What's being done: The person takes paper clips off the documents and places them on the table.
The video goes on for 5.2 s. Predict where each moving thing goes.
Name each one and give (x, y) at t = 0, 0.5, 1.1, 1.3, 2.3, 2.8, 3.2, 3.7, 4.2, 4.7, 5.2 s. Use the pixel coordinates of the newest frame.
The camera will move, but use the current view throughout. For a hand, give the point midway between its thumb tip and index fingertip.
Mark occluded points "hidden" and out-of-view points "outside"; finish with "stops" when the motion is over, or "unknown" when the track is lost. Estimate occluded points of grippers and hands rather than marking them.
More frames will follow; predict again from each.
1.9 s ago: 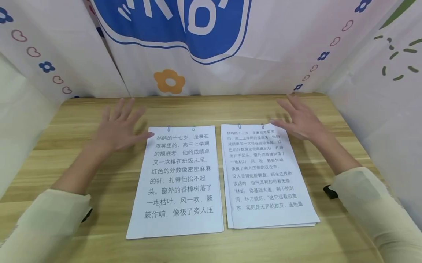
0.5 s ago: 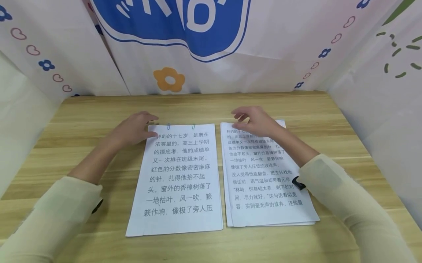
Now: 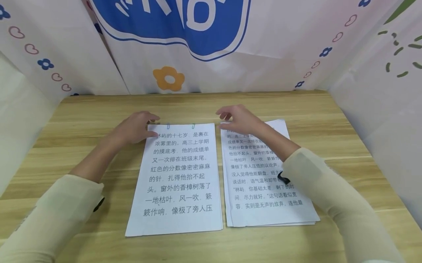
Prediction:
right hand: (212, 121) (205, 122) (203, 124) (202, 125) (202, 125) (203, 124) (202, 123) (203, 123) (203, 123) (203, 123) (184, 120)

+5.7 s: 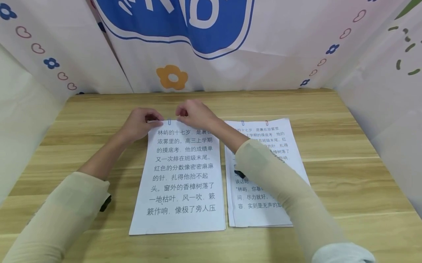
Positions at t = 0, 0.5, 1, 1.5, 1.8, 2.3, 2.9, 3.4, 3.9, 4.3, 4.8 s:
blue paper clip: (169, 122) (169, 122) (169, 122) (170, 122) (169, 121) (168, 120) (168, 119) (170, 115) (172, 112) (175, 112) (179, 112)
right hand: (172, 117) (165, 119) (162, 119) (163, 119) (164, 118) (163, 116) (162, 115) (165, 113) (168, 112) (171, 109) (175, 108)

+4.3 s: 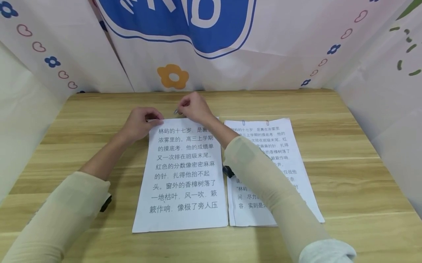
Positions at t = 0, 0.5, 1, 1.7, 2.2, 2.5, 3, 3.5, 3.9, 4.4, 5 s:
right hand: (172, 109) (176, 107) (175, 106) (175, 107) (179, 109) (180, 110) (181, 108) (181, 109) (181, 110) (183, 109) (190, 111)

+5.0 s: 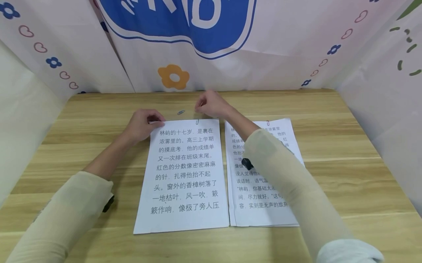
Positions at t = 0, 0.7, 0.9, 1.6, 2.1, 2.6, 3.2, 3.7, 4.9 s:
right hand: (190, 111) (191, 116) stops

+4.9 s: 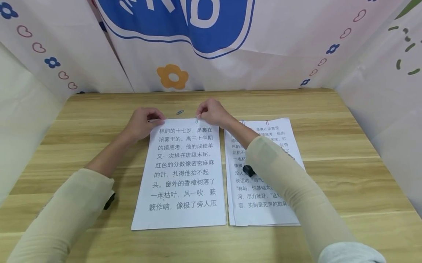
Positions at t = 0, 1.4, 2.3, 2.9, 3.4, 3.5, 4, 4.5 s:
green paper clip: (196, 121) (196, 120) (197, 118) (196, 118) (196, 115) (196, 114) (198, 113) (198, 108)
right hand: (192, 117) (192, 116) (192, 114) (192, 114) (192, 113) (192, 112) (194, 110) (194, 108)

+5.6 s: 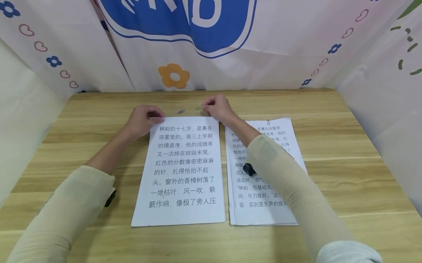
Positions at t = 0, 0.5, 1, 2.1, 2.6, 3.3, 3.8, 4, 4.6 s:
left hand: (158, 118) (158, 118) (159, 119) (160, 121) (159, 121) (165, 116) (183, 116) (191, 117) (208, 120)
right hand: (196, 108) (196, 107) (197, 108) (199, 112) (198, 111) (209, 110) (219, 112) (224, 112) (240, 113)

